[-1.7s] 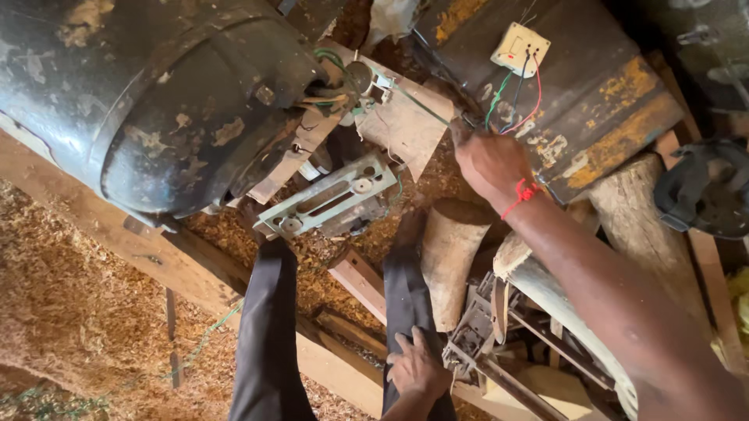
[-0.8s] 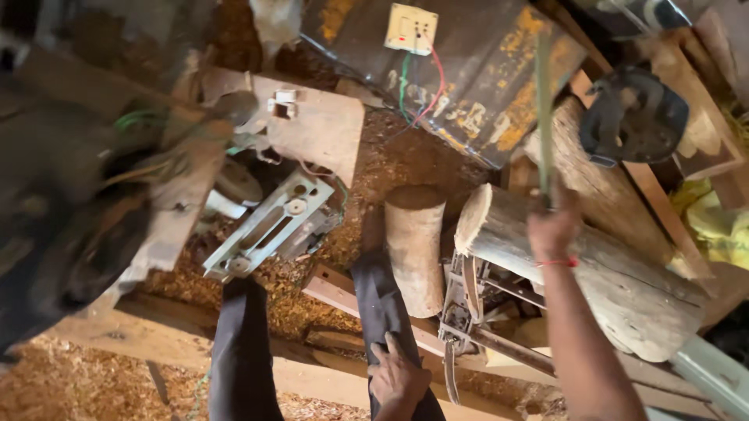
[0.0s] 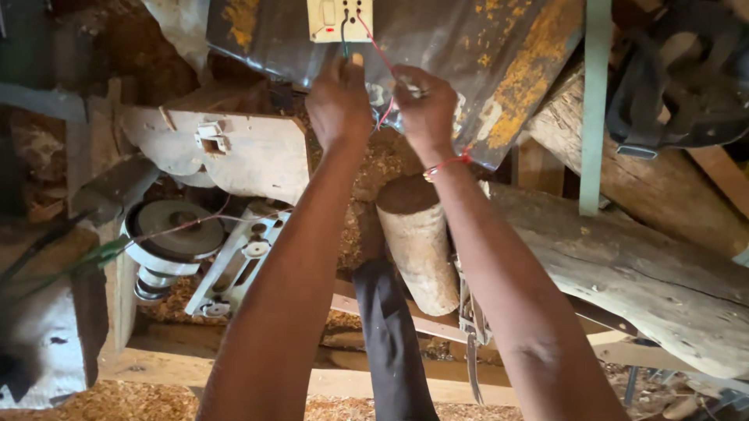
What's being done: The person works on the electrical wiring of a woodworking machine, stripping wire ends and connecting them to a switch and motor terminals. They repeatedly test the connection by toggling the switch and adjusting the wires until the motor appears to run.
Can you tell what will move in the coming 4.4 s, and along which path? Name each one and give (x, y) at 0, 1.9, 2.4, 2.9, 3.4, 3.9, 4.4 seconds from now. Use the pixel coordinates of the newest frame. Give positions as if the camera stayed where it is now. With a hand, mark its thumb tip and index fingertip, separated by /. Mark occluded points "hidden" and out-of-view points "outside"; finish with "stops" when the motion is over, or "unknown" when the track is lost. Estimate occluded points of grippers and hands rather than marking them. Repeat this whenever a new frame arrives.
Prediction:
red wire: (390, 72) (360, 87) (361, 81) (334, 86) (410, 261) (378, 401) (352, 388)
black wire: (346, 64) (373, 75) (383, 69) (392, 161) (402, 270) outside outside
cream switch and socket box: (341, 15) hidden (340, 14) (352, 14) (335, 30) (335, 30) hidden
left hand: (353, 63)/(354, 73) (336, 50)/(350, 53) (331, 40)/(348, 48) (302, 61)/(315, 82) (407, 276)/(414, 284) (393, 376)/(400, 363) (360, 352)/(367, 364)

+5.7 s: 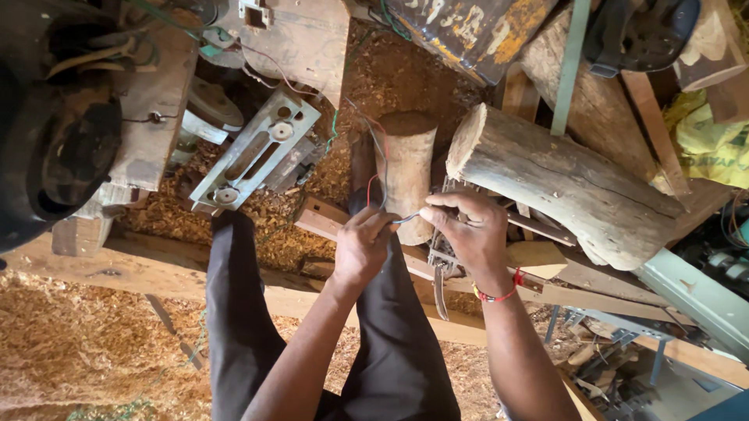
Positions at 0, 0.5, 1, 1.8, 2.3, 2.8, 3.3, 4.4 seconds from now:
red wire: (371, 185) (371, 192) (385, 190) (437, 167) (433, 169) (395, 174) (382, 186) (379, 185)
black wire: (386, 193) (383, 190) (395, 184) (416, 182) (414, 180) (406, 183) (397, 187) (390, 185)
left hand: (393, 224)/(397, 215) (409, 225)/(409, 220) (405, 222)/(417, 213) (391, 209)/(384, 226) (384, 206)/(379, 223) (406, 216)/(404, 213) (419, 222)/(413, 219) (412, 228)/(404, 230)
right hand: (424, 211)/(431, 196) (428, 206)/(439, 209) (452, 223)/(452, 196) (420, 208)/(426, 195) (412, 201)/(412, 192) (426, 196)/(424, 187) (421, 205)/(427, 192) (428, 201)/(426, 201)

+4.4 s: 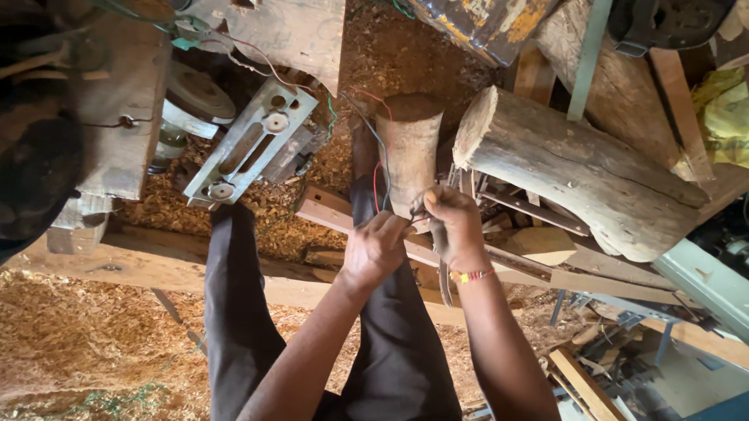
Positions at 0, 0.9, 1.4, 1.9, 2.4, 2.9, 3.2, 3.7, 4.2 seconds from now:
red wire: (376, 181) (384, 180) (398, 195) (413, 109) (432, 15) outside outside outside outside
black wire: (387, 181) (399, 177) (399, 174) (388, 107) hidden hidden hidden hidden hidden
left hand: (411, 227)/(402, 229) (407, 218)/(400, 219) (414, 215)/(408, 213) (429, 127)/(430, 127) (432, 20)/(427, 10) outside outside outside outside
right hand: (428, 197)/(425, 197) (418, 206)/(416, 200) (433, 187)/(430, 186) (430, 171)/(429, 152) (428, 48)/(427, 45) outside outside outside outside

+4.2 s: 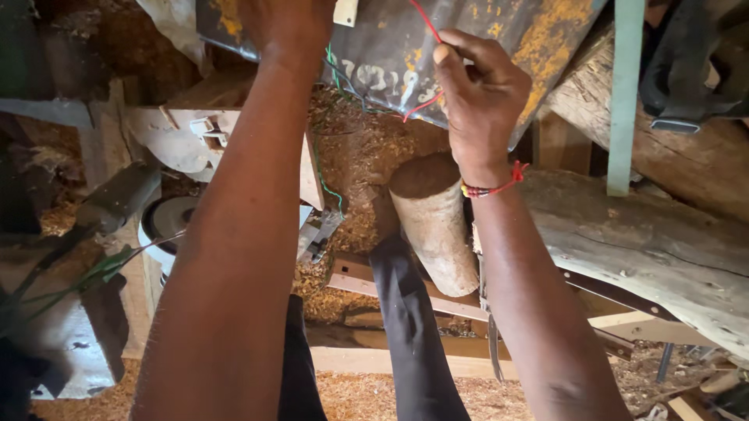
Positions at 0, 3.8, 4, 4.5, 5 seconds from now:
long flat green strip: (626, 76) (626, 76) (626, 76) (626, 76) (614, 44)
red wire: (445, 70) (387, 94) (390, 92) (391, 65) (391, 65)
cream switch and socket box: (344, 7) outside outside outside (320, 8)
left hand: outside (337, 22)/(333, 10) (334, 18)/(334, 6) (391, 20)/(368, 5) (323, 390)/(296, 378)
right hand: (437, 50)/(445, 35) (356, 11)/(363, 10) (357, 10)/(363, 6) (557, 99)/(576, 82) (606, 138)/(634, 131)

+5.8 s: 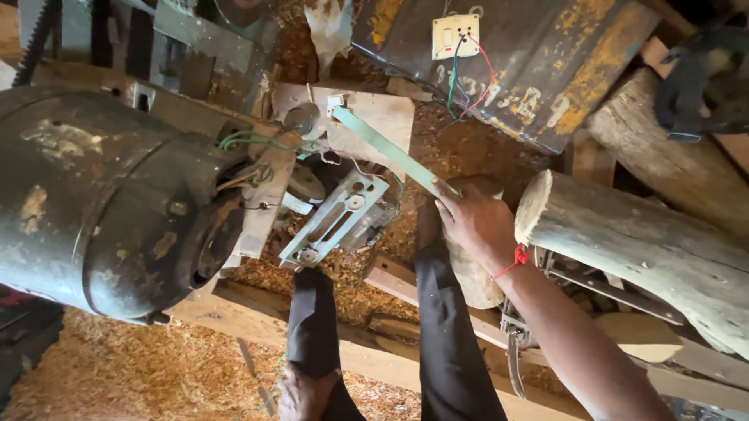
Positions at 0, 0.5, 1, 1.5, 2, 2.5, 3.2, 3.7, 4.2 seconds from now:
long flat green strip: (396, 154) (390, 153) (380, 143) (381, 143) (382, 141) (383, 140) (381, 142) (376, 142) (371, 153)
right hand: (442, 206)/(439, 184) (433, 196)/(427, 176) (425, 180)/(418, 164) (430, 186)/(421, 168) (433, 185)/(423, 164) (432, 180)/(425, 166) (424, 171)/(425, 171) (410, 173)/(413, 172) (428, 177)/(422, 172)

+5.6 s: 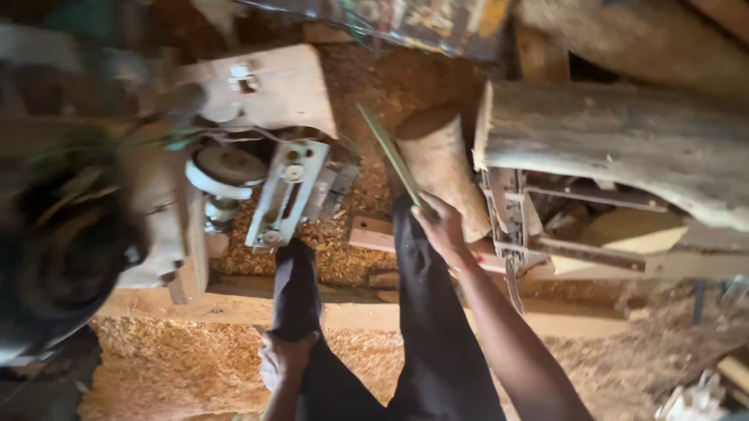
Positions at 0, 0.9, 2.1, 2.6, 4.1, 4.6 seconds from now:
long flat green strip: (396, 161) (369, 136) (545, 38) (537, 47) stops
red wire: (387, 12) (387, 12) (387, 12) outside (357, 4) (368, 60)
black wire: (350, 2) (350, 2) (350, 2) (350, 2) (338, 19) hidden
left hand: (317, 335)/(268, 332) (441, 329)/(394, 286) (436, 311)/(397, 283) (443, 302)/(401, 278) (449, 297)/(403, 277) (454, 298)/(406, 281)
right hand: (415, 208)/(421, 191) (385, 175)/(385, 160) (535, 114)/(560, 90) (374, 16)/(377, 3) (338, 31)/(348, 29) (343, 7)/(342, 1)

